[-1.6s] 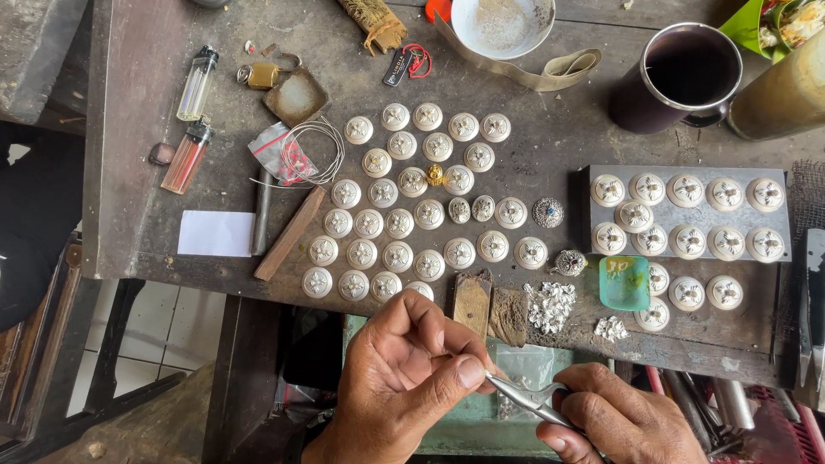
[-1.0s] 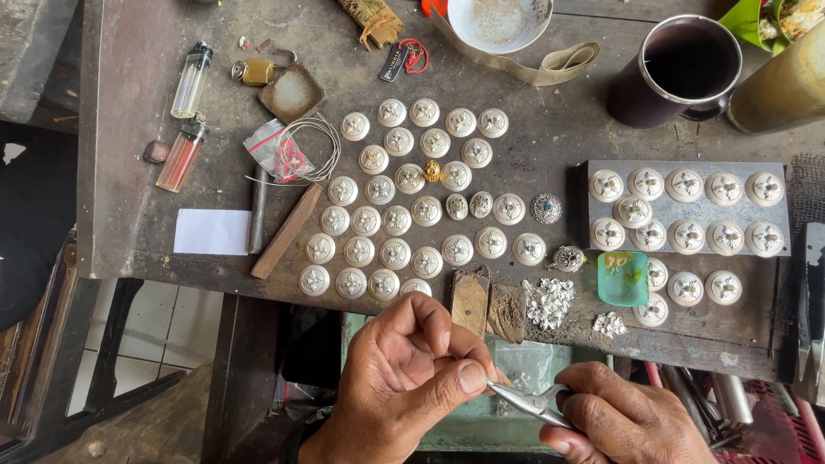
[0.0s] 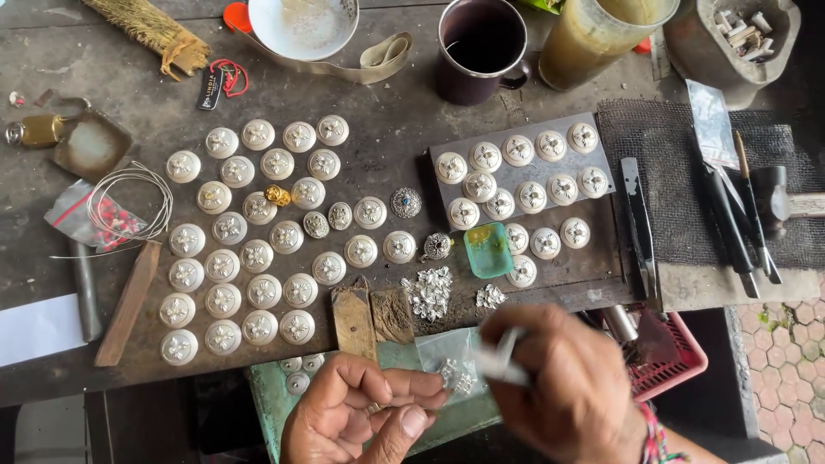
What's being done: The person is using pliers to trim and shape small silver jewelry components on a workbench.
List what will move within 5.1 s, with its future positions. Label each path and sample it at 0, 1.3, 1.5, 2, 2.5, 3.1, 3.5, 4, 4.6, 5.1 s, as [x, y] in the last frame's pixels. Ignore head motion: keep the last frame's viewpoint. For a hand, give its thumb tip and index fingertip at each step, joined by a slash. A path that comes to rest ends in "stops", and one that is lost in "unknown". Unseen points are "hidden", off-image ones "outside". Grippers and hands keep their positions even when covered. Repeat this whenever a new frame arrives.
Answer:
steel pliers: [500, 363] [481, 318] [453, 323] [464, 316] [445, 311] [440, 311] [486, 391] [482, 362] [441, 382] [437, 381]
left hand: [422, 409]/[390, 403] [409, 411]/[386, 414] [410, 412]/[388, 415] [414, 414]/[385, 419] [417, 414]/[391, 417] [410, 421]/[383, 423] [409, 441]/[381, 421] [391, 436]/[358, 434] [324, 404]/[304, 404] [334, 397]/[302, 397]
right hand: [487, 358]/[522, 366] [473, 322]/[505, 339] [469, 327]/[489, 341] [474, 328]/[497, 338] [472, 328]/[482, 333] [464, 337]/[477, 326] [463, 398]/[480, 398] [445, 400]/[458, 393] [467, 411]/[481, 384] [461, 405]/[473, 381]

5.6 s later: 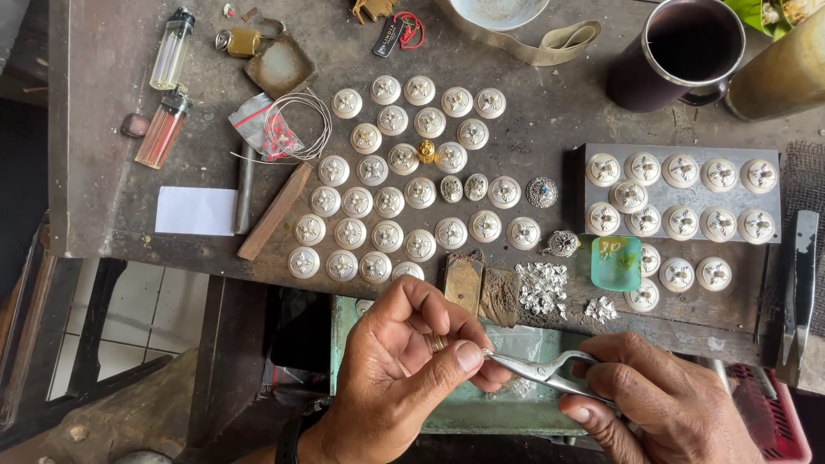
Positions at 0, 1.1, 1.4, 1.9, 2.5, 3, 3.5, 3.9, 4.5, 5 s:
steel pliers: [543, 374] [548, 388] [550, 391] [569, 407] [594, 426] [645, 326] [542, 337] [548, 318] [598, 423] [541, 372]
left hand: [474, 349]/[438, 335] [484, 362]/[442, 350] [489, 365]/[443, 352] [503, 377]/[467, 377] [534, 398]/[499, 377] [528, 392]/[496, 376] [528, 394]/[497, 380] [535, 397]/[505, 386] [525, 397]/[481, 378] [475, 345]/[438, 342]
right hand: [571, 407]/[582, 383] [578, 422]/[593, 401] [581, 421]/[596, 402] [577, 423]/[616, 413] [621, 436]/[620, 439] [640, 329]/[689, 360] [607, 343]/[600, 353] [584, 342]/[602, 338] [611, 416]/[616, 448] [547, 404]/[574, 386]

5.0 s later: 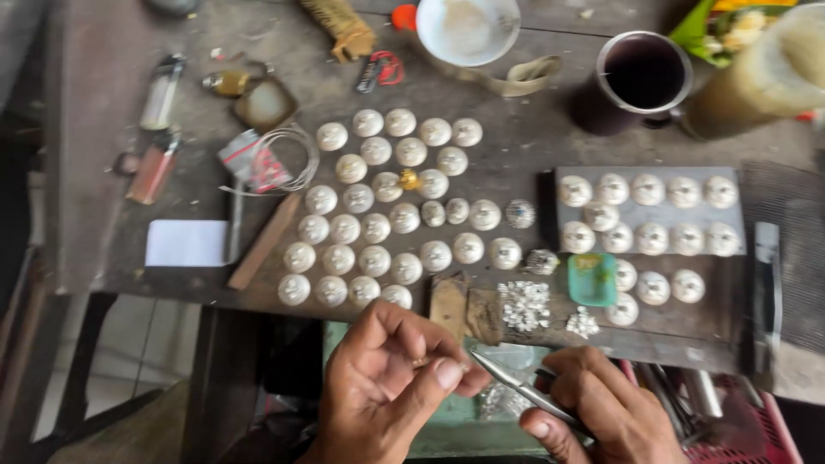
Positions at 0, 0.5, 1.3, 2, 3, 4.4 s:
steel pliers: [522, 388] [510, 390] [512, 394] [513, 401] [567, 439] [539, 395]
left hand: [450, 363]/[416, 362] [437, 359]/[402, 352] [441, 369]/[405, 363] [454, 378]/[408, 363] [508, 415]/[483, 408] [510, 427]/[484, 418]
right hand: [528, 419]/[555, 401] [521, 423]/[536, 400] [532, 426]/[550, 413] [535, 430]/[552, 418] [606, 428]/[610, 433] [587, 388]/[588, 404]

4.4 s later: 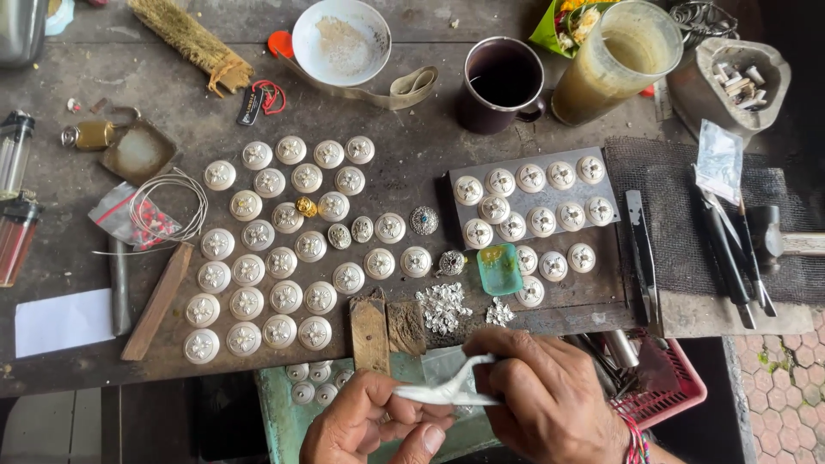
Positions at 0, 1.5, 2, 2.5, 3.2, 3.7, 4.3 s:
steel pliers: [451, 392] hidden [459, 412] [436, 402] [441, 404] [440, 409] [431, 413]
right hand: [491, 375]/[498, 388] [513, 441]/[467, 412] [470, 450]/[488, 427] [455, 430]/[463, 409] [463, 430]/[474, 406] [461, 430]/[477, 413] [456, 435]/[472, 410]

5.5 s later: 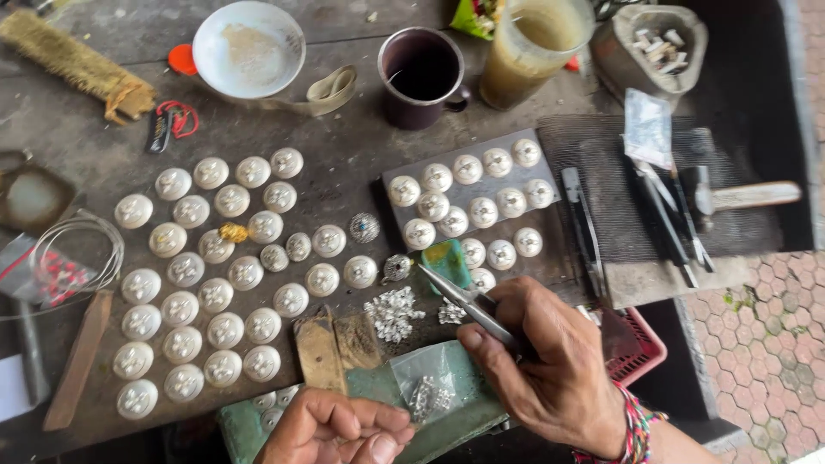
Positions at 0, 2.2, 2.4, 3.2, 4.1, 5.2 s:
steel pliers: [474, 307] hidden hidden [520, 417] [367, 354] hidden
small clear zip bag: [647, 128] hidden hidden [481, 373] [414, 381] [414, 381]

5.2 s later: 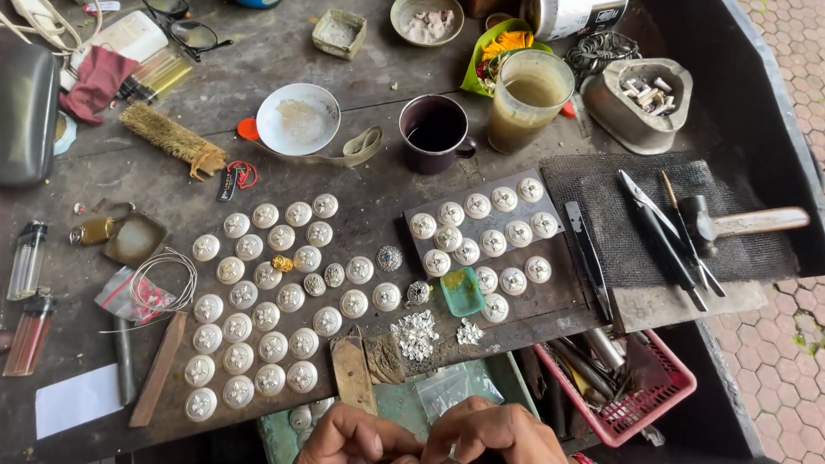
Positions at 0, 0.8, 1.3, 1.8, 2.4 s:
right hand: [479, 409]/outside [445, 436]/[450, 406] [450, 435]/[455, 412] [437, 440]/[446, 419] [447, 441]/[454, 418]

